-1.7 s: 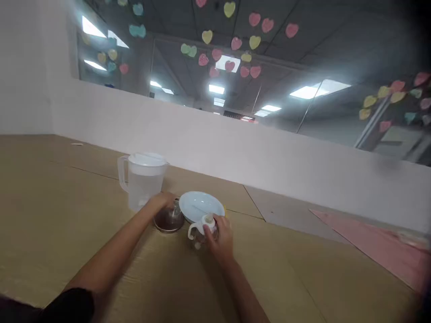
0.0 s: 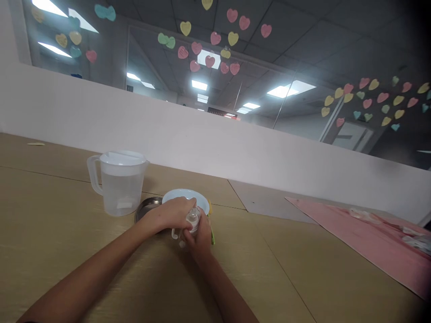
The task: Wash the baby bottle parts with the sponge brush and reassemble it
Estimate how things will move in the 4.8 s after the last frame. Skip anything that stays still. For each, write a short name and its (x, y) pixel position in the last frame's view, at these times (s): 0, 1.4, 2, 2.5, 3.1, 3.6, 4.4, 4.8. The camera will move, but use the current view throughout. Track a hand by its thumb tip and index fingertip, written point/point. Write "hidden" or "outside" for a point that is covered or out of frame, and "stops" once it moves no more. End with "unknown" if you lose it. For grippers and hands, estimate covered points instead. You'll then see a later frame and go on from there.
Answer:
clear dome bottle cap: (193, 216) (194, 216) (194, 215) (193, 213) (184, 200) (182, 207) hidden hidden
left hand: (190, 224)/(193, 212) (191, 227)/(193, 216) (191, 227)/(191, 212) (193, 227)/(190, 211) (179, 209)/(184, 195) (177, 213)/(186, 200) (184, 240)/(194, 227) (183, 240)/(189, 226)

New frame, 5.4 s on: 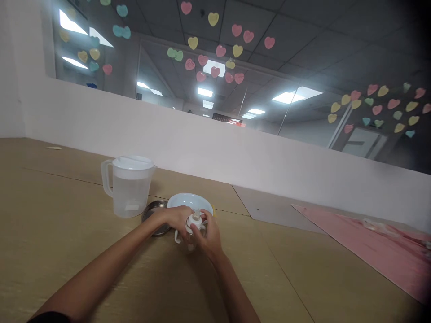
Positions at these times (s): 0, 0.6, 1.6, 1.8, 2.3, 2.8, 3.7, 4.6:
white screw collar ring: (194, 223) (217, 206) (211, 208) (213, 208) (215, 209) (207, 209) (205, 211) (189, 199)
clear silicone nipple: (196, 215) (224, 206) (216, 207) (219, 207) (221, 209) (213, 214) (211, 219) (221, 213)
thin bottle straw with white weight: (191, 247) (190, 233) (188, 228) (191, 214) (192, 203) hidden hidden (198, 213)
left hand: (189, 244)/(195, 230) (192, 234)/(201, 210) (191, 228)/(203, 213) (196, 219)/(204, 204) (194, 193)/(196, 188) (194, 209)/(204, 198) (209, 214)/(214, 212) (196, 203)/(196, 198)
right hand: (195, 224)/(201, 210) (216, 213)/(225, 204) (210, 214)/(218, 205) (211, 214)/(220, 205) (213, 213)/(222, 206) (205, 214)/(212, 211) (203, 217)/(206, 213) (220, 209)/(220, 207)

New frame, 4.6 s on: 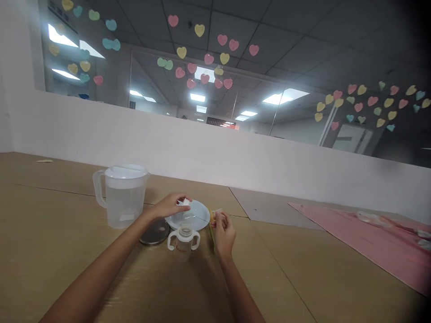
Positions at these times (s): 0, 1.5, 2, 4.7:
white screw collar ring: (185, 204) (180, 220) stops
translucent lidded water pitcher: (125, 196) hidden (146, 189) (127, 194)
right hand: (216, 212)/(216, 210) (188, 235)/(190, 219) (186, 236)/(189, 219) (204, 227)/(206, 218)

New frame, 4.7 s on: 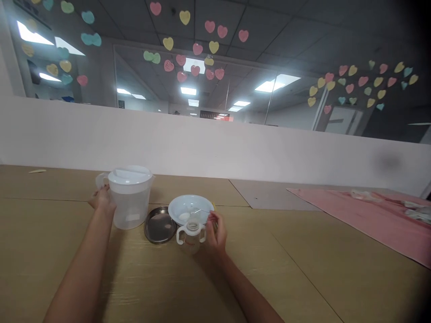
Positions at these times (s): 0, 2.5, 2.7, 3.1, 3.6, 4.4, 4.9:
thin bottle straw with white weight: (198, 212) hidden (192, 207) (195, 200) (196, 197) (155, 224) (151, 225)
yellow sponge brush with green handle: hidden hidden (229, 203) (209, 203) (213, 202) (210, 204) (209, 204)
left hand: (111, 181)/(105, 185) (188, 213)/(191, 214) (189, 202)/(191, 202) (196, 190)/(195, 189) (200, 186)/(200, 190) (172, 204)/(172, 203) (194, 209)/(192, 204)

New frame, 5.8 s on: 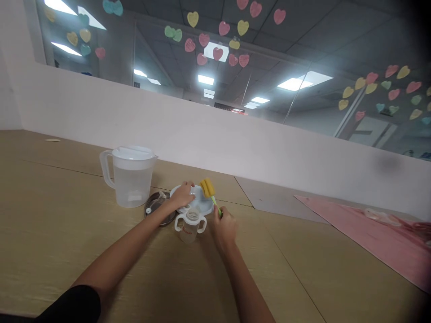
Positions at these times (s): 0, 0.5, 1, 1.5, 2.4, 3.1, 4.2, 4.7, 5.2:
clear dome bottle cap: (193, 192) (201, 184) (192, 178) (165, 193) hidden (166, 208) hidden hidden hidden
white screw collar ring: (187, 206) (187, 206) (187, 206) (187, 206) (187, 206) (187, 206) (186, 205) (193, 184) (197, 183)
clear silicone nipple: hidden hidden hidden hidden (195, 198) (192, 182) hidden (161, 213) (161, 213)
left hand: (192, 194)/(194, 187) (205, 176)/(208, 178) (193, 177)/(197, 171) (166, 197)/(173, 183) (196, 203)/(198, 202) (195, 177)/(195, 178) (185, 205)/(184, 206) (195, 179)/(191, 187) (199, 175)/(196, 179)

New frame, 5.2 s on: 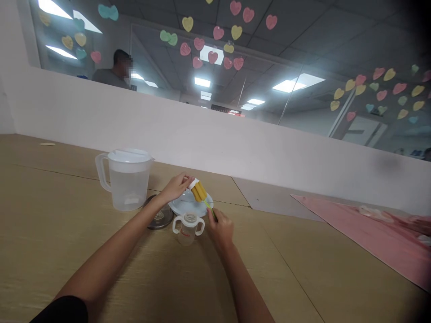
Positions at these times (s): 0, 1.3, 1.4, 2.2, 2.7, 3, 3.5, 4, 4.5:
clear baby bottle with white handles: (188, 230) (188, 230) (188, 230) (188, 230) (188, 231) (186, 231) (188, 216) (176, 179) (180, 181)
white screw collar ring: (193, 184) (191, 188) (191, 191) (157, 213) (158, 215) stops
left hand: (195, 177)/(192, 181) (192, 195)/(199, 178) (192, 197)/(200, 178) (165, 215)/(167, 207) (187, 227)/(197, 206) (186, 235)/(194, 222) (188, 216)/(193, 204) (182, 181)/(185, 169) (185, 182)/(194, 182)
right hand: (210, 209)/(211, 214) (212, 209)/(213, 211) (214, 209)/(214, 210) (212, 209)/(214, 211) (213, 209)/(214, 213) (213, 209)/(213, 214) (213, 209)/(213, 212) (209, 210)/(205, 203) (207, 212)/(204, 208)

